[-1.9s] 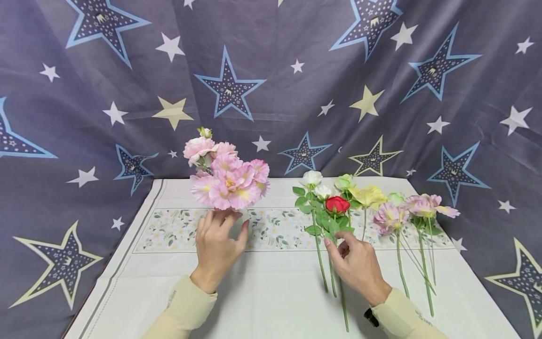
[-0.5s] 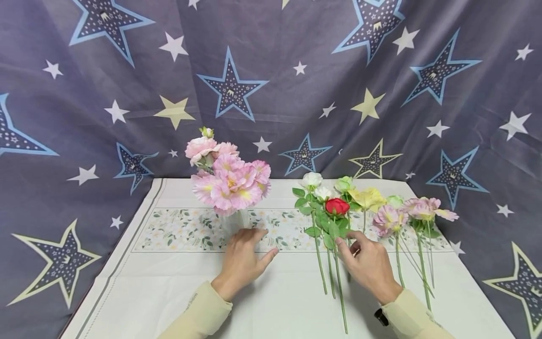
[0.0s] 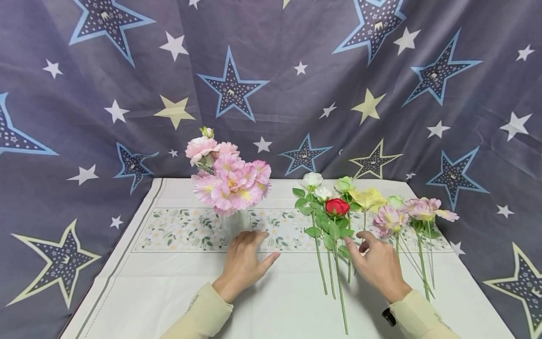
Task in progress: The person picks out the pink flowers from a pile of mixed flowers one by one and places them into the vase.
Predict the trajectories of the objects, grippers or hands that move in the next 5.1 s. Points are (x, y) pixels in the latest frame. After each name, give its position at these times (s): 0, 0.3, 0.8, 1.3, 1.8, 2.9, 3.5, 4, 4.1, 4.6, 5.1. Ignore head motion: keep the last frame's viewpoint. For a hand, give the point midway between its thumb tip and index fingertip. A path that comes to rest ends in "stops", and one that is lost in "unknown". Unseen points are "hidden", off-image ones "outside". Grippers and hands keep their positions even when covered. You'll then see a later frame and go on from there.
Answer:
pink and yellow iris flower: (390, 223) (390, 223) (390, 223) (390, 223) (390, 222) (383, 212) (380, 200) (372, 199) (370, 198) (354, 197) (336, 198)
right hand: (343, 236) (352, 234) (373, 234) (393, 243) (406, 259) (397, 250) (384, 238) (372, 237) (370, 237) (353, 238) (338, 239)

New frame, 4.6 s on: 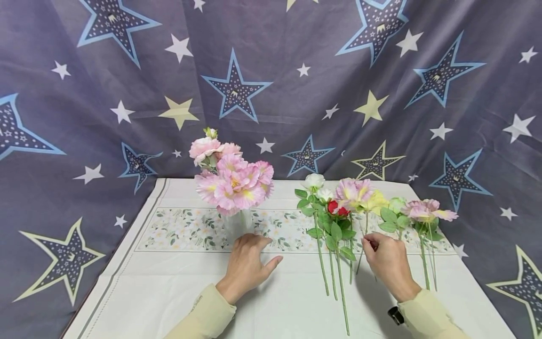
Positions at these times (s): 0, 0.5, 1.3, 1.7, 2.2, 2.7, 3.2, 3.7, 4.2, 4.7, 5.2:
pink and yellow iris flower: (356, 198) (338, 198) (320, 198) (313, 200) (306, 202) (303, 204) (304, 204) (299, 202) (289, 202) (271, 191) (246, 176)
left hand: (270, 248) (272, 249) (282, 245) (292, 241) (303, 237) (308, 238) (306, 238) (295, 230) (284, 224) (266, 215) (243, 202)
right hand: (355, 238) (340, 239) (324, 241) (316, 244) (310, 246) (307, 249) (308, 249) (317, 243) (322, 238) stops

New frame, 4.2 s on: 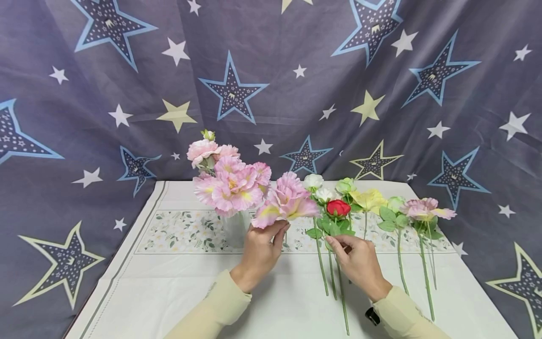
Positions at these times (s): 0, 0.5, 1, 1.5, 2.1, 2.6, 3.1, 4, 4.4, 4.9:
pink and yellow iris flower: (286, 202) (268, 192) (244, 177) (230, 169) (232, 175) (235, 181) (235, 179) (244, 187) (255, 186) (257, 187)
left hand: (282, 225) (264, 216) (240, 203) (227, 194) (227, 195) (227, 195) (227, 188) (232, 194) (232, 209) (250, 219)

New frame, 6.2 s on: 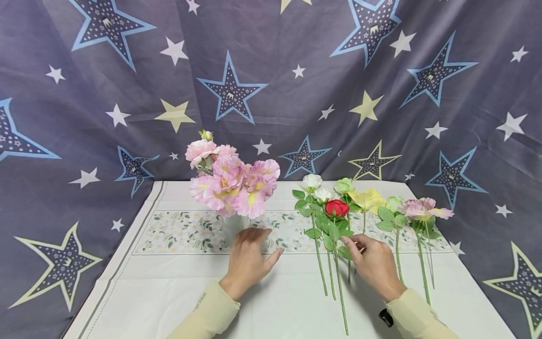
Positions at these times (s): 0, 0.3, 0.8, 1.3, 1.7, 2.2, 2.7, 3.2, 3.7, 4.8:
pink and yellow iris flower: (423, 211) (423, 211) (423, 211) (423, 211) (423, 211) (423, 211) (422, 212) (419, 210) (409, 202) (369, 196)
right hand: (336, 239) (344, 240) (357, 238) (378, 234) (400, 234) (419, 251) (425, 257) (425, 258) (415, 249) (375, 241)

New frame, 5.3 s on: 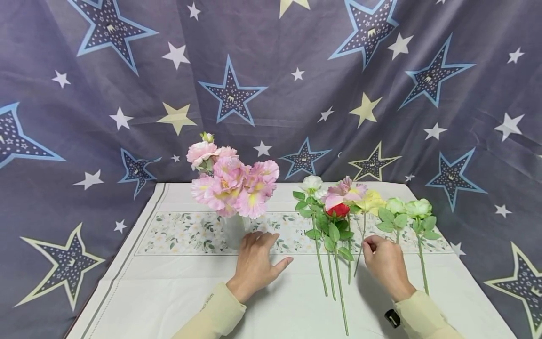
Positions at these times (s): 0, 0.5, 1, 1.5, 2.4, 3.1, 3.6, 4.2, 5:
pink and yellow iris flower: (346, 195) (330, 197) (314, 197) (302, 200) (290, 205) (291, 207) (298, 205) (289, 210) (244, 193)
left hand: (279, 246) (281, 246) (285, 244) (290, 239) (303, 237) (303, 239) (301, 236) (276, 226) (239, 206)
right hand: (355, 242) (341, 244) (326, 245) (314, 249) (304, 254) (302, 257) (307, 254) (311, 250) (312, 248)

